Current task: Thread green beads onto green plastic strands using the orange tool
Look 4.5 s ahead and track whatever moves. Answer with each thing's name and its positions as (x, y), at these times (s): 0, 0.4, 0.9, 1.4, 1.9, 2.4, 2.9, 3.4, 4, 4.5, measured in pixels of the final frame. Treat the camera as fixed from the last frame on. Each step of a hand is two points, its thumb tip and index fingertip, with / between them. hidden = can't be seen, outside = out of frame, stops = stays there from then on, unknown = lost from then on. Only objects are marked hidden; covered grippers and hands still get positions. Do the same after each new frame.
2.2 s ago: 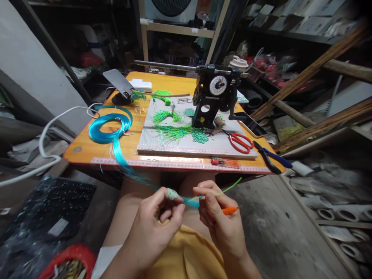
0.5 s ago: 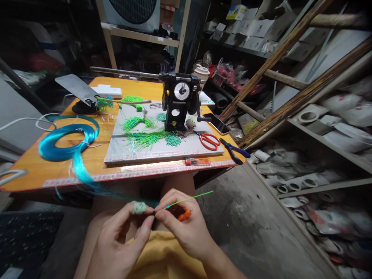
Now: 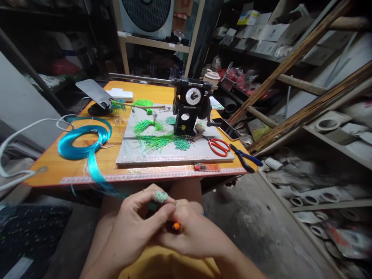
orange-handled awl: (177, 226) (185, 152) (195, 180) (199, 199) (196, 202) (205, 202) (195, 209) (194, 208) (195, 208) (197, 206)
green plastic strand: (178, 197) (164, 191) (160, 197) (167, 209) (169, 210) (168, 209) (159, 207) stops
small green bead: hidden hidden hidden (172, 202) (168, 208) hidden hidden hidden hidden hidden
left hand: (174, 202)/(174, 211) (159, 194)/(157, 195) (159, 197)/(152, 209) (164, 210)/(157, 223) (168, 209)/(163, 218) (167, 209)/(167, 213) (160, 207)/(157, 196) (162, 206)/(158, 191) (161, 207)/(154, 189) (164, 208)/(155, 186)
right hand: (154, 235)/(157, 241) (180, 150)/(176, 149) (173, 172)/(170, 175) (171, 203)/(176, 195) (168, 212)/(170, 195) (188, 202)/(187, 205) (165, 219)/(175, 205) (163, 220)/(176, 204) (164, 223)/(178, 206) (170, 205)/(177, 202)

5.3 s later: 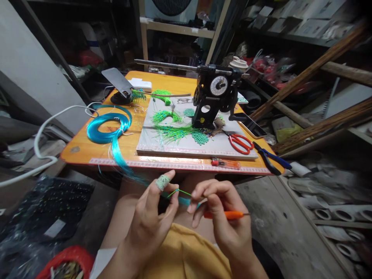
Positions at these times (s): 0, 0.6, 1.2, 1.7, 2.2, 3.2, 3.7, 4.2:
orange-handled awl: (230, 215) (219, 224) (215, 211) (212, 205) (217, 211) (204, 222) (190, 198) (186, 194)
green plastic strand: (182, 191) (186, 195) (187, 188) (185, 189) (187, 195) (178, 191) (175, 187) (179, 194)
left hand: (175, 195)/(176, 171) (189, 198)/(188, 191) (185, 197)/(189, 196) (183, 195)/(187, 196) (185, 196)/(183, 202) (179, 186)/(173, 194) (176, 184)/(170, 189) (179, 192)/(173, 200)
right hand: (208, 193)/(202, 199) (204, 201)/(190, 191) (193, 198)/(185, 197) (191, 194)/(191, 202) (191, 199)/(190, 205) (175, 220)/(175, 231) (188, 204)/(178, 201) (187, 199)/(178, 192)

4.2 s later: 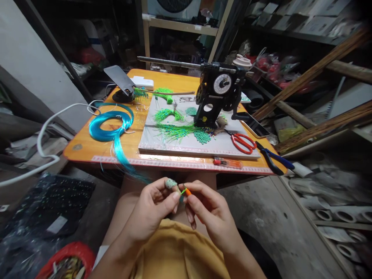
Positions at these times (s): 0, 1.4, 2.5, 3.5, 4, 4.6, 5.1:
orange-handled awl: (188, 193) (187, 188) (189, 197) hidden (211, 191) (204, 213) (211, 212)
green plastic strand: (182, 193) (181, 182) (179, 191) (183, 183) (190, 195) (182, 187) (182, 187)
blue-handled pliers: (272, 157) (272, 157) (272, 157) hidden (222, 213) (214, 227) (195, 252)
left hand: (181, 191)/(175, 198) (176, 184)/(175, 190) (173, 191)/(167, 200) (178, 185)/(170, 199) (185, 196)/(178, 211) (174, 191)/(168, 207) (172, 190)/(166, 204)
right hand: (190, 198)/(181, 191) (190, 195)/(180, 183) (192, 202)/(184, 192) unknown

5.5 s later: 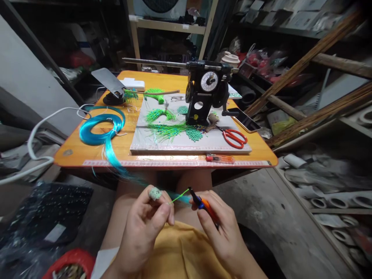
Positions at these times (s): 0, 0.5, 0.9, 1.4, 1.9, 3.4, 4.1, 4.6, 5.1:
orange-handled awl: (208, 207) (206, 208) (204, 208) (203, 209) (205, 210) (269, 145) (263, 147) (200, 218) (200, 216)
green plastic strand: (181, 195) (180, 197) (179, 195) (180, 195) (181, 196) (175, 181) (166, 179) (173, 189) (174, 191)
blue-handled pliers: (199, 205) (197, 207) (195, 207) (194, 208) (196, 208) (264, 143) (262, 147) (260, 150) (260, 150)
red-handled scissors: (231, 136) (231, 136) (231, 136) (231, 136) (231, 136) (231, 136) (239, 144) (196, 228) (194, 223)
left hand: (168, 199)/(164, 217) (174, 199)/(171, 205) (179, 196)/(180, 199) (178, 198)/(178, 200) (181, 196)/(181, 199) (177, 191)/(175, 213) (165, 189)/(159, 213) (170, 198)/(160, 226) (171, 200)/(158, 229)
right hand: (199, 209)/(194, 211) (194, 212)/(191, 216) (194, 216)/(190, 215) (193, 214)/(187, 209) (195, 215)/(190, 209) (258, 143)/(263, 148) (241, 147)/(243, 140) (178, 240)/(179, 218) (177, 222)/(176, 225)

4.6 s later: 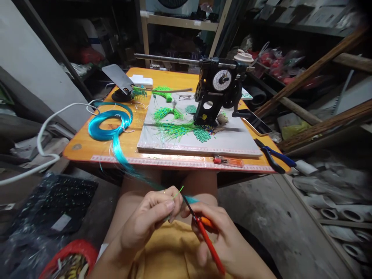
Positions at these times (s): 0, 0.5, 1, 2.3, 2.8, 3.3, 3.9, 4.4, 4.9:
orange-handled awl: (207, 222) (208, 220) (211, 220) (227, 175) (208, 195) (203, 190) (203, 190) (202, 189) (226, 170)
green plastic strand: (181, 190) (181, 193) (182, 190) (179, 185) (180, 192) (181, 195) (181, 193) (181, 193) (182, 198)
red-handled scissors: (203, 232) (202, 227) (207, 225) (239, 133) stops
orange-red lighter: (228, 161) (228, 161) (228, 161) (222, 166) (204, 201) (198, 202) (197, 202) (197, 202) (224, 163)
left hand: (178, 200)/(166, 227) (178, 202)/(164, 230) (172, 188)/(169, 213) (170, 187)/(170, 210) (172, 194)/(171, 218) (173, 196)/(172, 220) (173, 196)/(173, 219) (172, 196)/(171, 219) (171, 201)/(169, 228)
right hand: (183, 243)/(184, 220) (184, 225)/(182, 227) (190, 226)/(187, 221) (230, 169)/(221, 161) (203, 185)/(185, 196) (195, 179)/(180, 203) (196, 179)/(180, 207) (195, 179)/(177, 205) (227, 164)/(220, 150)

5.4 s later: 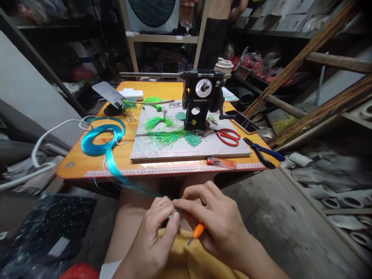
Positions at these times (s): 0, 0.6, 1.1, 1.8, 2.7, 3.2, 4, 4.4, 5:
orange-handled awl: (198, 231) (201, 220) (202, 214) (199, 221) (191, 213) (190, 102) (179, 134) (191, 145) (201, 206)
green plastic strand: (172, 214) (176, 208) (177, 207) (174, 208) (169, 203) hidden hidden hidden hidden
green plastic strand: hidden hidden hidden hidden hidden hidden hidden (170, 135) (165, 180)
left hand: (178, 210)/(174, 235) (171, 203)/(171, 211) (174, 206)/(175, 212) (167, 206)/(169, 216) (162, 204)/(159, 209) (137, 196)/(138, 196) (142, 192)/(145, 196) (153, 183)/(153, 177) (156, 185)/(157, 188)
right hand: (191, 211)/(175, 203) (186, 213)/(181, 214) (183, 209)/(181, 215) (180, 212)/(174, 215) (178, 208)/(173, 210) (172, 105)/(176, 110) (174, 134)/(170, 136) (185, 136)/(174, 138) (174, 189)/(166, 184)

